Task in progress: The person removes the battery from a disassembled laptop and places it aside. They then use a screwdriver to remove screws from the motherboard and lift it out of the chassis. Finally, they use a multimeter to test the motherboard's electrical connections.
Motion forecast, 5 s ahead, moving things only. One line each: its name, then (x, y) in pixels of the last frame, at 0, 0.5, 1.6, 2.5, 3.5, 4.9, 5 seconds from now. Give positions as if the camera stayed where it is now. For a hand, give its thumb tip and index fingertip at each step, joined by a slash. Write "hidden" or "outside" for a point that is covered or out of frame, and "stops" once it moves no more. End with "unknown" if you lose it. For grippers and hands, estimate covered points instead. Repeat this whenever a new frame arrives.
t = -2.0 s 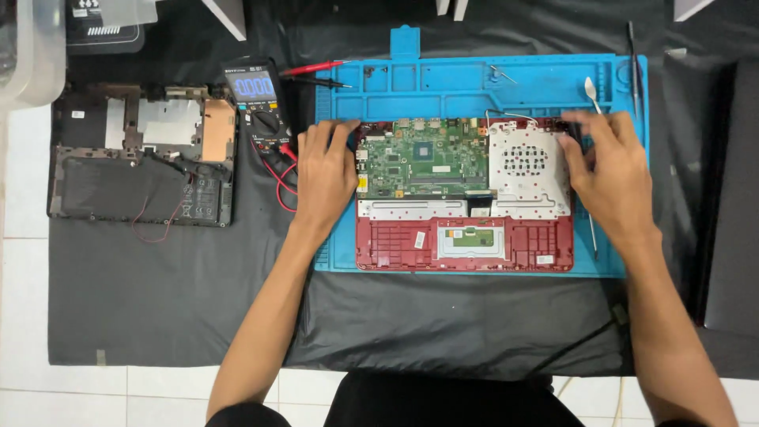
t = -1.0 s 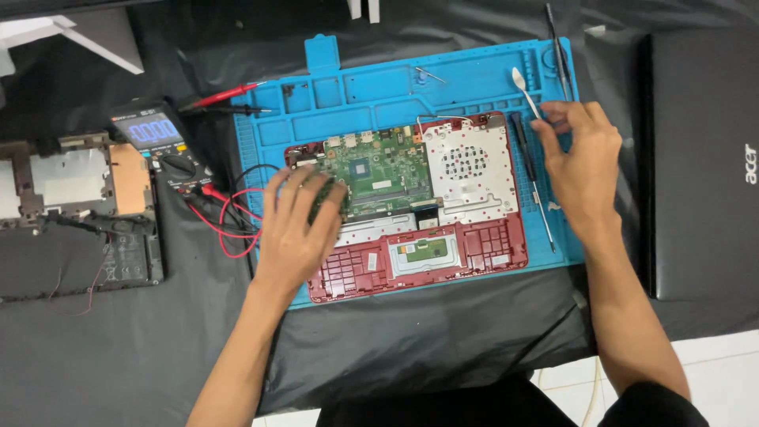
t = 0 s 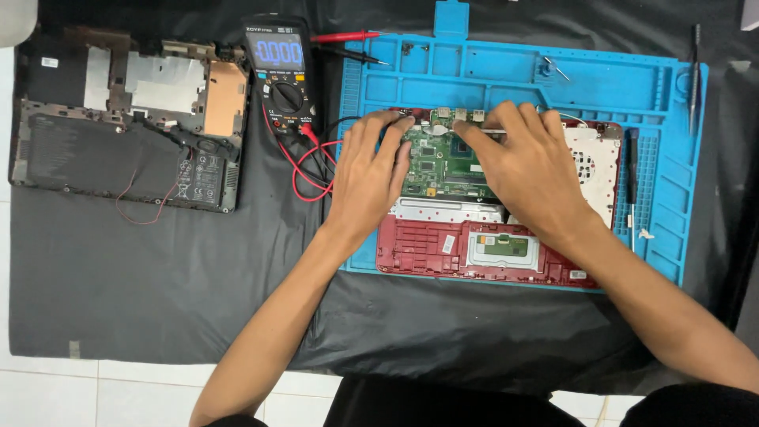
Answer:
silver double-ended pry tool: (491, 132) (489, 135) (660, 131) (679, 154) stops
green laptop motherboard: (453, 158) (453, 158) (453, 158) (453, 158) (453, 158) (464, 141) (464, 140)
left hand: (407, 147)/(408, 120) (406, 146)/(408, 116) (404, 152)/(418, 132) (395, 153)/(412, 115) (390, 142)/(390, 128) (394, 141)/(400, 131) (396, 138)/(402, 129)
right hand: (485, 148)/(461, 126) (470, 150)/(457, 129) (658, 139)/(657, 118) (432, 127)/(414, 107) (451, 89)/(446, 72) (550, 187)/(539, 162) (551, 187)/(538, 164)

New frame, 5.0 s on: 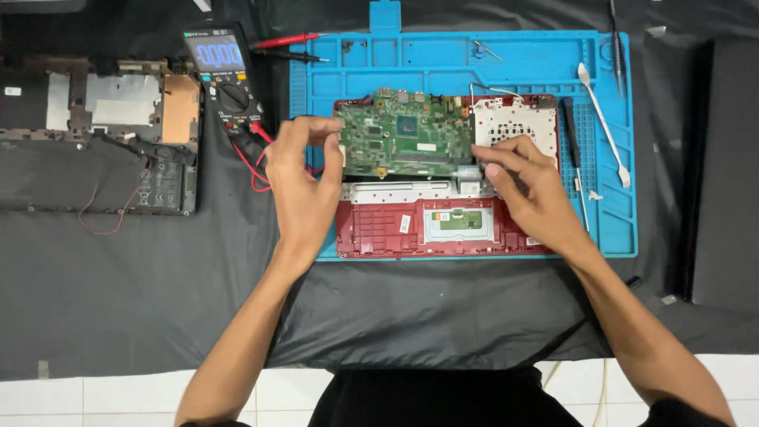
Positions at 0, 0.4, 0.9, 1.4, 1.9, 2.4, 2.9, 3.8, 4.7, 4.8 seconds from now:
green laptop motherboard: (407, 136) (389, 130) (400, 133) (426, 142) (394, 153) (382, 192) (430, 172) (513, 173) (535, 173) (577, 179)
red laptop chassis: (448, 186) (448, 186) (448, 186) (448, 186) (448, 186) (448, 186) (448, 186) (437, 184) (442, 171) (471, 158)
left hand: (334, 139)/(339, 130) (330, 133)/(305, 100) (325, 142)/(290, 91) (352, 161)/(347, 105) (311, 162)/(315, 97) (339, 168)/(334, 148) (360, 151)/(383, 144) (367, 212)/(353, 169) (342, 175)/(333, 132) (357, 144)/(354, 101)
right hand: (490, 171)/(475, 150) (474, 197)/(467, 150) (453, 221)/(496, 130) (467, 224)/(518, 110) (418, 230)/(433, 119) (417, 266)/(397, 157) (453, 238)/(461, 143) (507, 235)/(569, 182) (541, 257)/(593, 194) (584, 280)/(636, 214)

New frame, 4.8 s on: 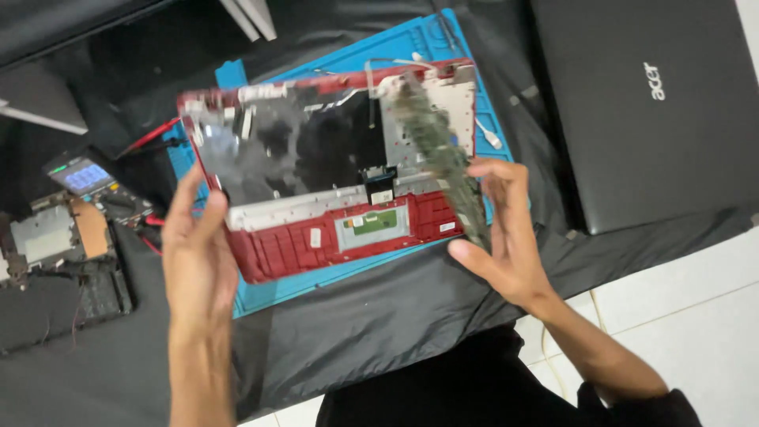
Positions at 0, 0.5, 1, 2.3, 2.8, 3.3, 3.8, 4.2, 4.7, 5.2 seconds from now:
green laptop motherboard: (439, 154) (682, 188) (753, 223) (300, 160) (296, 174) stops
red laptop chassis: (336, 170) (496, 110) (604, 120) (510, 143) (510, 143) hidden hidden hidden hidden hidden
black digital multimeter: (103, 192) (103, 192) (103, 192) (103, 192) (103, 192) (103, 192) (103, 192) (82, 193) (89, 196) (91, 196)
red test probe with lead: (152, 135) (152, 135) (152, 135) (152, 135) (152, 135) (117, 121) outside (327, 166) (310, 173) (313, 162)
black test probe with lead: (163, 145) (163, 145) (163, 145) (163, 145) (163, 145) (87, 136) outside (339, 173) (318, 165) (309, 152)
left hand: (218, 196)/(209, 159) (383, 23)/(395, 8) (574, 2)/outside (212, 173)/(193, 153) outside/(15, 204) outside outside/(4, 202) (70, 197)/(10, 182) (91, 203)/(21, 191) (93, 208)/(20, 194)
right hand: (450, 245)/(478, 171) (644, 276)/(696, 202) (707, 284)/(755, 246) (325, 206)/(288, 133) (154, 173)/(129, 137) (117, 134)/(90, 114) outside (273, 175)/(299, 175) (287, 198)/(293, 176) (283, 178)/(286, 162)

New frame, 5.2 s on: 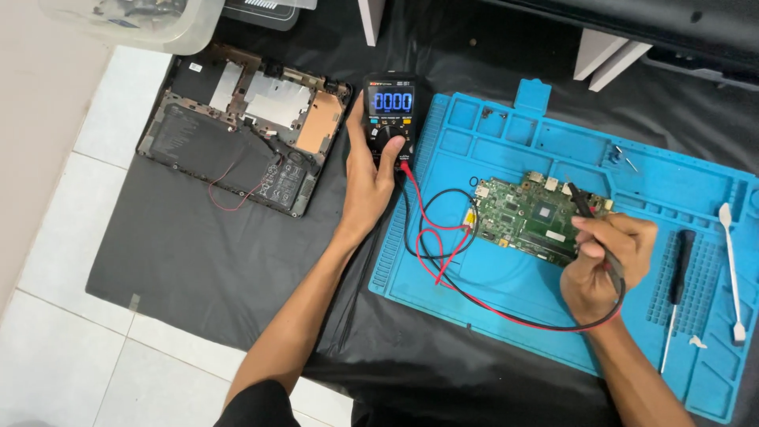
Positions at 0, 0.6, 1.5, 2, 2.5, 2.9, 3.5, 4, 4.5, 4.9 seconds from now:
red test probe with lead: (595, 234) (589, 223) (592, 220) (591, 215) (593, 212) (592, 208) (589, 201) (590, 200) (591, 199) (607, 194)
black test probe with lead: (589, 219) (583, 207) (588, 203) (589, 196) (592, 196) (592, 195) (602, 194) (603, 195) (604, 195) (620, 188)
left hand: (399, 137)/(367, 92) (400, 138)/(365, 93) (413, 121)/(390, 90) (412, 121)/(386, 92) (412, 122)/(389, 93) (410, 122)/(387, 95) (411, 121)/(384, 91) (413, 120)/(387, 92) (434, 135)/(359, 74) (425, 139)/(385, 75)
right hand: (585, 238)/(582, 221) (580, 224)/(579, 209) (586, 223)/(585, 207) (583, 215)/(592, 205) (587, 216)/(593, 208) (587, 217)/(592, 209) (587, 216)/(601, 213) (587, 216)/(599, 213) (594, 218)/(596, 215) (588, 210)/(599, 208)

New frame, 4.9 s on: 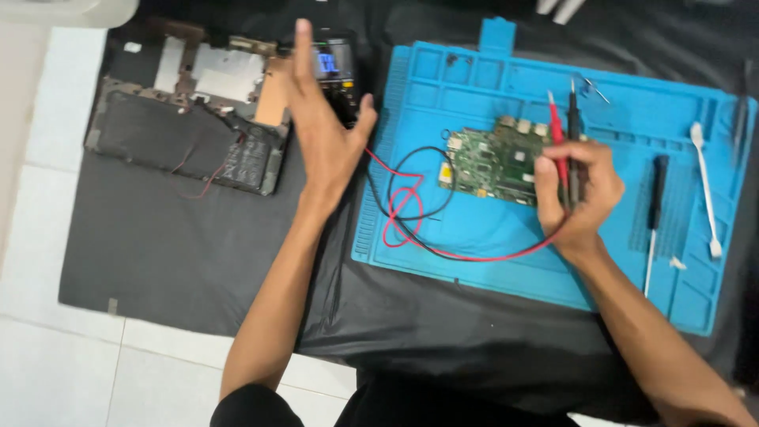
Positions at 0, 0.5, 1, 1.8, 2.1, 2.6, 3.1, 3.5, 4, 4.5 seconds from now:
red test probe with lead: (559, 136) (560, 211) (525, 142) (557, 211) (675, 168) (679, 167) (682, 166) (682, 166) (696, 181) (701, 153)
black test probe with lead: (574, 128) (552, 236) (598, 162) (561, 219) (585, 202) (627, 171) (672, 139) (672, 139) (672, 139) (588, 148)
left hand: (368, 104)/(306, 38) (514, 203)/(556, 194) (493, 130)/(525, 102) (523, 193)/(552, 172) (456, 147)/(472, 110) (420, 172)/(423, 149) (414, 143)/(414, 130) (425, 150)/(427, 145) (405, 119)/(415, 97) (595, 214)/(621, 128)
right hand: (546, 157)/(558, 153) (529, 237)/(547, 232) (597, 171)/(616, 177) (534, 269)/(525, 237) (679, 176)/(671, 172) (662, 124)/(664, 92) (472, 146)/(478, 148) (544, 188)/(510, 160) outside outside/(724, 109)

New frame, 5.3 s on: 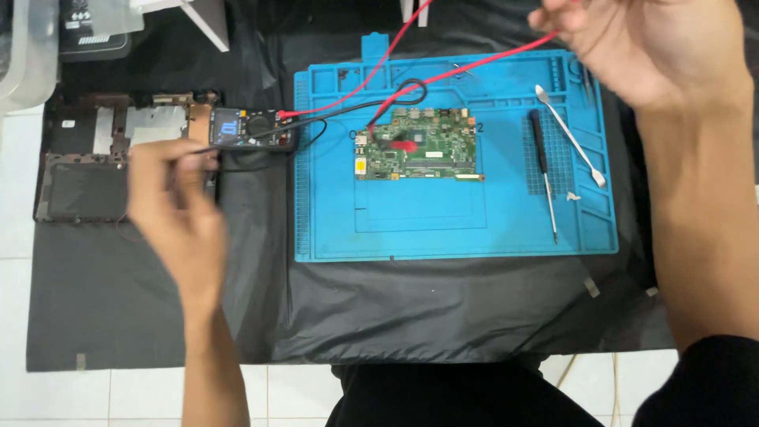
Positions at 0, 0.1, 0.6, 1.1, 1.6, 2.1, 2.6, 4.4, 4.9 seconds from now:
black digital multimeter: (251, 128) (251, 128) (251, 128) (251, 128) (251, 128) (230, 142) (246, 118) (229, 94) (229, 94)
red test probe with lead: (400, 145) (338, 146) (357, 192) (474, 128) (457, 131) (429, 138) (429, 138) (478, 131) hidden
black test probe with lead: (365, 142) (324, 175) (242, 180) (235, 198) (225, 224) (233, 254) (259, 276) (284, 249) (269, 244)
left hand: (201, 152)/(210, 160) (137, 165)/(155, 170) (81, 192)/(91, 190) (66, 219)/(78, 220) (145, 364)/(171, 378) (175, 220)/(194, 212) (225, 166)/(255, 149) (271, 223)/(248, 217) (260, 226)/(247, 221)
right hand: outside/(603, 1) outside/(592, 3) outside/(563, 8) (598, 54)/(594, 72) (392, 132)/(388, 94) (250, 171)/(257, 121) (245, 170)/(262, 102) (511, 125)/(494, 138) unknown

